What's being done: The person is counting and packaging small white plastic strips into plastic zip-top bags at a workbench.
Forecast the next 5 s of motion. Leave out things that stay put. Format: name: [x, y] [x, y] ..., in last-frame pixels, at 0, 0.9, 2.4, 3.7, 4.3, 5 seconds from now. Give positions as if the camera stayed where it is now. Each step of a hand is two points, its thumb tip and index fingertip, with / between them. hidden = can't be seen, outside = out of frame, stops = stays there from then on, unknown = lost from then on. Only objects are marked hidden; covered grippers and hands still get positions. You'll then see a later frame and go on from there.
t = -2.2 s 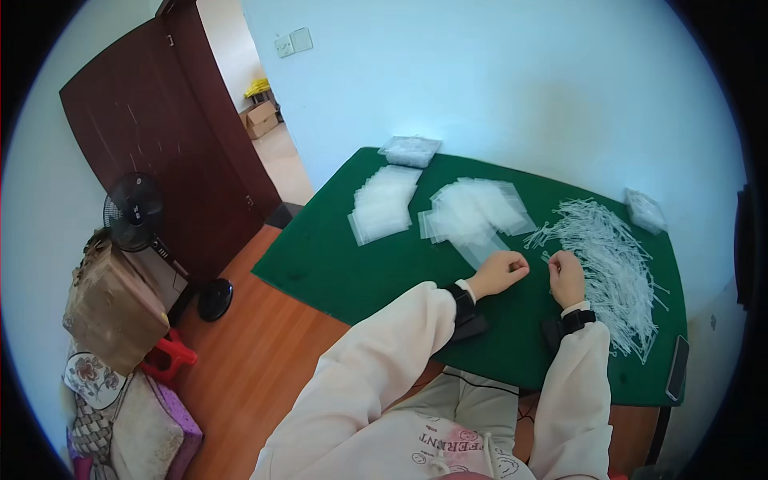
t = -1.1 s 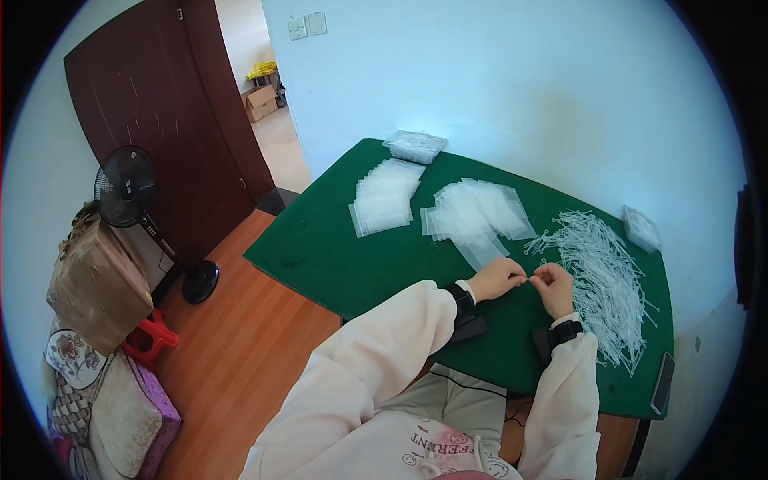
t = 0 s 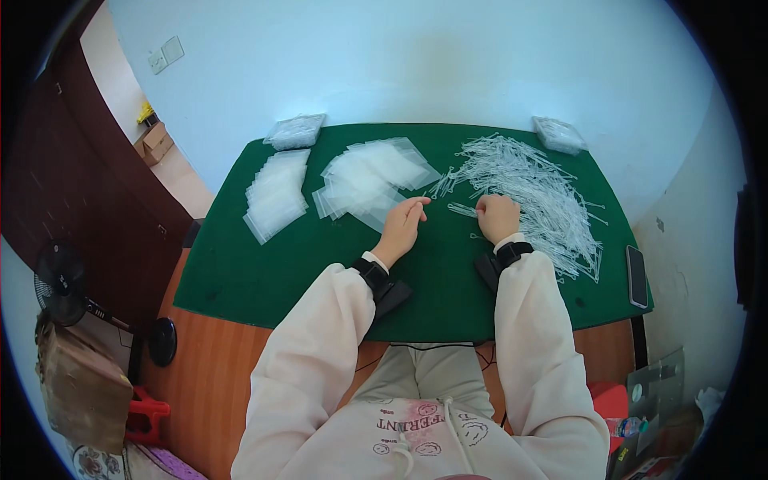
bundle of white plastic strips: [424, 204] [435, 211] [420, 198] [437, 212] [440, 212] [421, 199]
few white plastic strips: [464, 210] [440, 215] hidden hidden hidden hidden
left hand: [422, 204]/[429, 201] [430, 210]/[440, 217] [419, 201]/[429, 206] [432, 210]/[441, 221] [435, 215]/[444, 226] [421, 202]/[431, 208]
right hand: [481, 211]/[480, 211] [446, 211]/[445, 207] [460, 212]/[461, 213] [447, 211]/[447, 205] [445, 212]/[446, 207] [457, 210]/[454, 207]

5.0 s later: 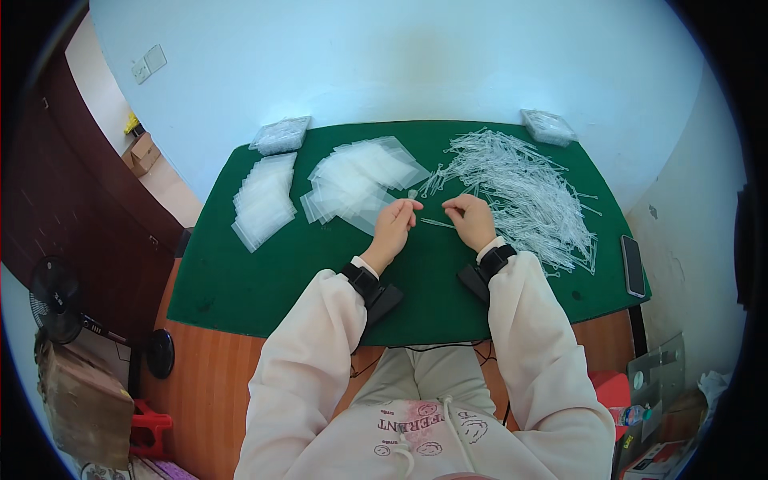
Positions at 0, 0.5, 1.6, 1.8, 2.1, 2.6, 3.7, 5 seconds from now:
bundle of white plastic strips: [412, 199] [399, 193] [432, 217] [434, 217] [429, 211] [423, 202] [387, 199] [416, 213]
left hand: [411, 202]/[422, 208] [400, 196]/[412, 202] [431, 222]/[439, 232] [432, 223]/[439, 232] [428, 218]/[435, 226] [422, 207]/[431, 215] [382, 196]/[392, 198] [413, 216]/[421, 225]
right hand: [449, 209]/[445, 206] [456, 225]/[456, 225] [440, 214]/[438, 203] [442, 212]/[440, 202] [445, 216]/[443, 207] [477, 225]/[484, 214] [448, 208]/[450, 208] [425, 229]/[429, 222]

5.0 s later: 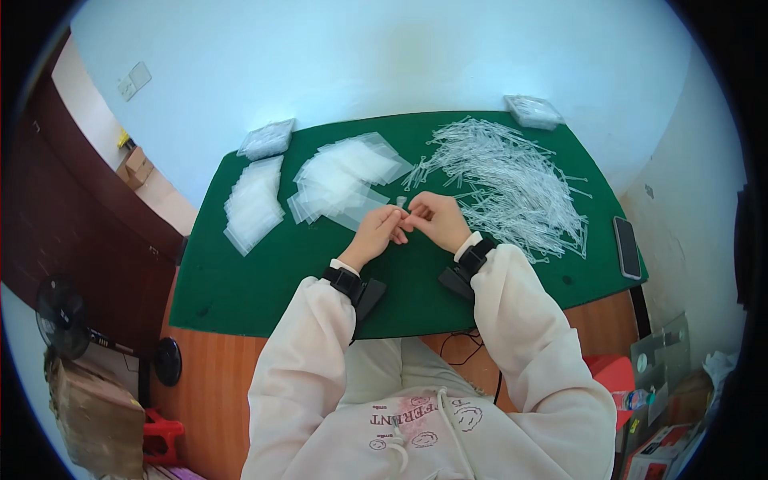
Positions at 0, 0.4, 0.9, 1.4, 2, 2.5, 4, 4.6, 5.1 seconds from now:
bundle of white plastic strips: [400, 208] [408, 211] [387, 198] [382, 196] [377, 192] [369, 189] [404, 207] stops
left hand: [396, 210]/[406, 218] [402, 214]/[413, 224] [387, 203]/[397, 209] [383, 202]/[393, 207] [380, 198]/[391, 200] [371, 192]/[382, 193] [401, 210]/[410, 220] stops
right hand: [409, 222]/[412, 215] [413, 213]/[417, 201] [452, 195]/[452, 191] [438, 202]/[440, 199] [467, 198]/[466, 198] [471, 199]/[470, 198] [422, 205]/[421, 197] [421, 205]/[418, 200] [421, 206]/[420, 205]

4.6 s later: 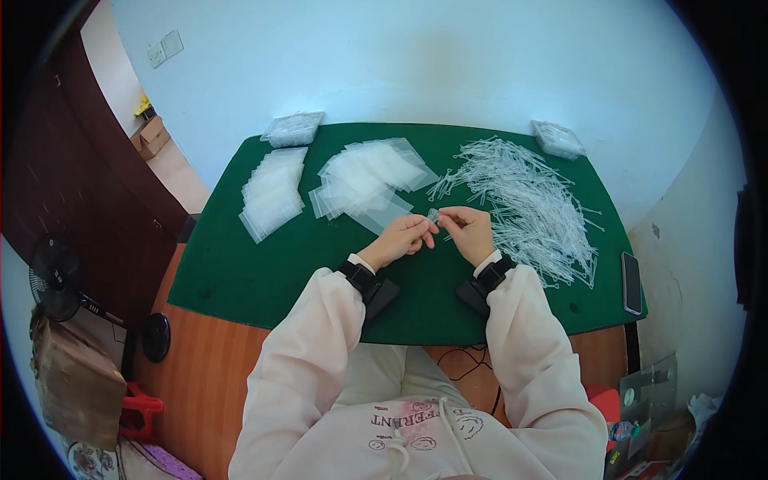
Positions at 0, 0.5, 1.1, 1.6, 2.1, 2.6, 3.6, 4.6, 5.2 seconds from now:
bundle of white plastic strips: [432, 218] [432, 218] [420, 208] [394, 197] [420, 212] [423, 215] [430, 216] stops
few white plastic strips: hidden hidden [456, 234] [459, 224] [422, 239] [432, 223] hidden hidden hidden
left hand: [428, 224]/[435, 233] [427, 222]/[435, 231] [418, 212]/[427, 218] [394, 199]/[404, 207] [416, 213]/[419, 224] [422, 219]/[427, 231] [426, 220]/[431, 234] stops
right hand: [443, 217]/[441, 211] [443, 217]/[443, 217] [464, 228]/[461, 223] [471, 226]/[470, 223] [433, 239]/[431, 235] [441, 220]/[443, 209] [443, 219]/[444, 215] stops

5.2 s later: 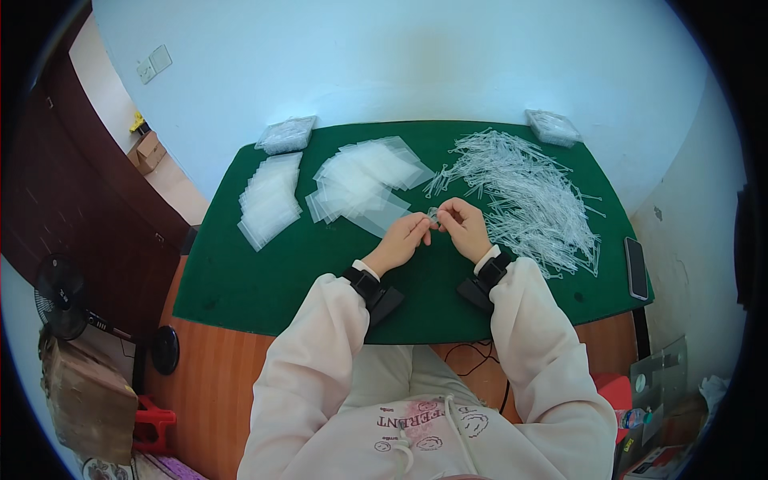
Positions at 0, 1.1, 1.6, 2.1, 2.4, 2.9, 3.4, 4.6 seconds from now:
bundle of white plastic strips: [432, 217] [427, 213] [427, 216] [420, 211] [417, 208] [415, 205] [415, 207] [431, 225]
few white plastic strips: hidden hidden [483, 227] [461, 193] [450, 198] [428, 220] hidden hidden
left hand: [427, 222]/[433, 229] [429, 225]/[435, 226] [426, 225]/[431, 227] [422, 219]/[428, 221] [421, 216]/[426, 216] [419, 211]/[430, 210] [424, 214]/[434, 210] [428, 228]/[433, 219]
right hand: [440, 214]/[440, 216] [442, 220]/[441, 195] [492, 236]/[495, 218] [469, 203]/[469, 199] [455, 205]/[451, 204] [438, 214]/[433, 220] [435, 217]/[435, 226] [431, 229]/[433, 223]

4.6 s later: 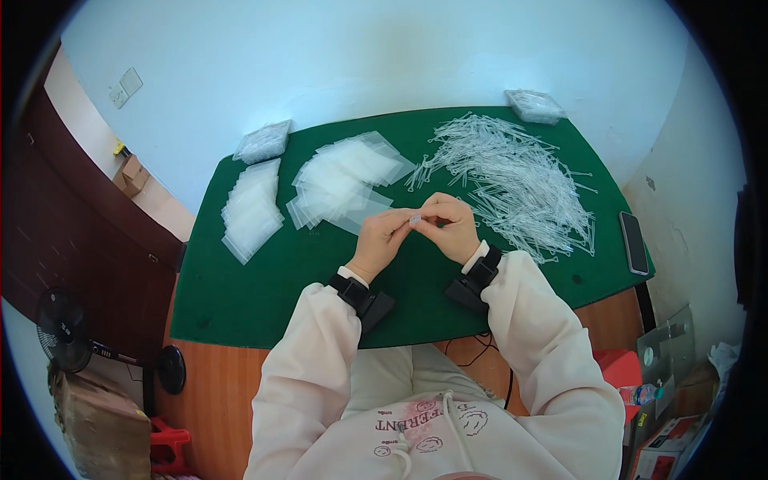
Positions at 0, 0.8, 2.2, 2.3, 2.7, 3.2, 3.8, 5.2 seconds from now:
bundle of white plastic strips: [415, 220] [418, 217] [413, 214] [414, 214] [415, 215] [415, 215] [398, 206] [412, 205]
left hand: [412, 223]/[417, 213] [413, 222]/[417, 214] [413, 216]/[427, 220] [413, 216]/[427, 220] [415, 218]/[428, 222] [415, 221]/[420, 218] [403, 210]/[408, 209] [419, 214]/[427, 215]
right hand: [415, 224]/[417, 218] [417, 222]/[418, 217] [424, 208]/[420, 207] [424, 208]/[421, 208] [424, 211]/[417, 210] [446, 190]/[444, 189] [447, 213]/[447, 212] [446, 205]/[448, 196]

